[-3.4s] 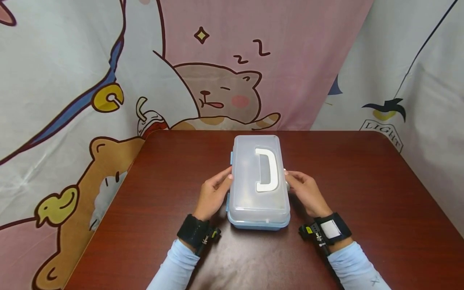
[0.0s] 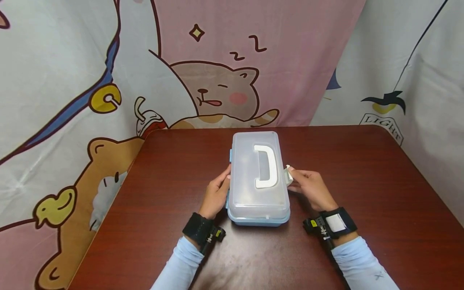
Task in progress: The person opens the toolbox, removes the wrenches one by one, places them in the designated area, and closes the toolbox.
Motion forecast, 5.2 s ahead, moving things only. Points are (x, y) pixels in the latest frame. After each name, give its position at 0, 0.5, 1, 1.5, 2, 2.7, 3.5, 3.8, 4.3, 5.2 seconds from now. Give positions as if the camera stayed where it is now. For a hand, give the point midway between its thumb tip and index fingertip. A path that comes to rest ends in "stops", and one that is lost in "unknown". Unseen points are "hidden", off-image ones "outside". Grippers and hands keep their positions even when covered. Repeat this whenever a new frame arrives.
left hand: (231, 170) (231, 170) (231, 170) (231, 170) (231, 170) (231, 170) (248, 181) (261, 196) (267, 209) (260, 203)
right hand: (288, 172) (294, 173) (296, 175) (291, 183) (288, 186) (284, 188) (284, 188) (284, 187) (285, 181) (286, 181)

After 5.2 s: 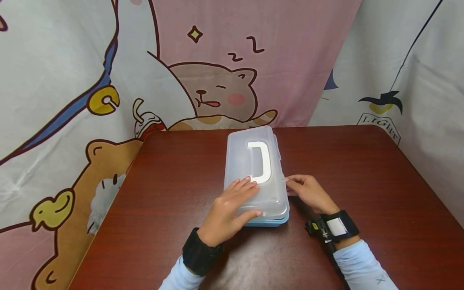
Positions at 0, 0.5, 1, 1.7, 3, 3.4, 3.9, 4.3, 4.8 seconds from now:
left hand: (259, 204) (251, 200) (245, 198) (241, 197) (235, 198) (231, 197) (228, 197) (227, 198) (233, 195)

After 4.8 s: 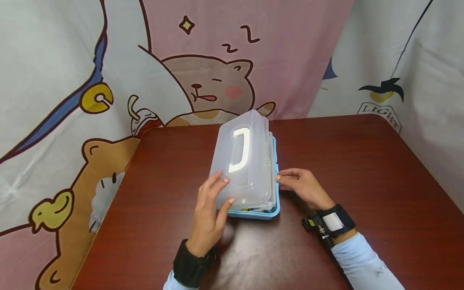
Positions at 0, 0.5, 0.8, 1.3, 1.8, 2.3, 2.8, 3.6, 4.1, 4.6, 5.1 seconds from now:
blue plastic toolbox with clear lid: (247, 170) (248, 170) (248, 170) (248, 170) (247, 169) (245, 170) (241, 170) (239, 169) (237, 170) stops
left hand: (229, 192) (239, 205) (241, 203) (248, 207) (239, 207) (229, 205) (201, 199) (187, 187) (180, 188) (170, 187) (165, 189)

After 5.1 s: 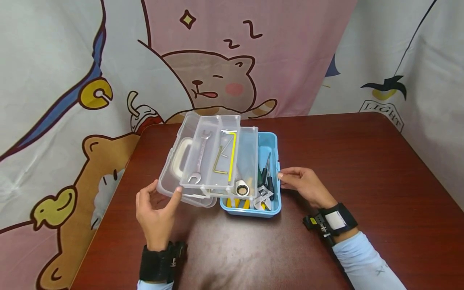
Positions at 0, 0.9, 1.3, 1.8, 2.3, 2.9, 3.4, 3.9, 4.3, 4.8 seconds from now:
left hand: (166, 187) (161, 193) (159, 195) (162, 197) (164, 201) (166, 205) (166, 206) (164, 205) (167, 205) (158, 203)

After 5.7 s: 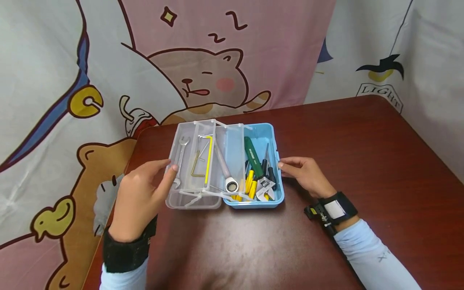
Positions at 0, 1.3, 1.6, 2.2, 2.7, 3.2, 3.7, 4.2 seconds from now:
left hand: (170, 165) (242, 157) (248, 157) (252, 159) (256, 163) (257, 158) stops

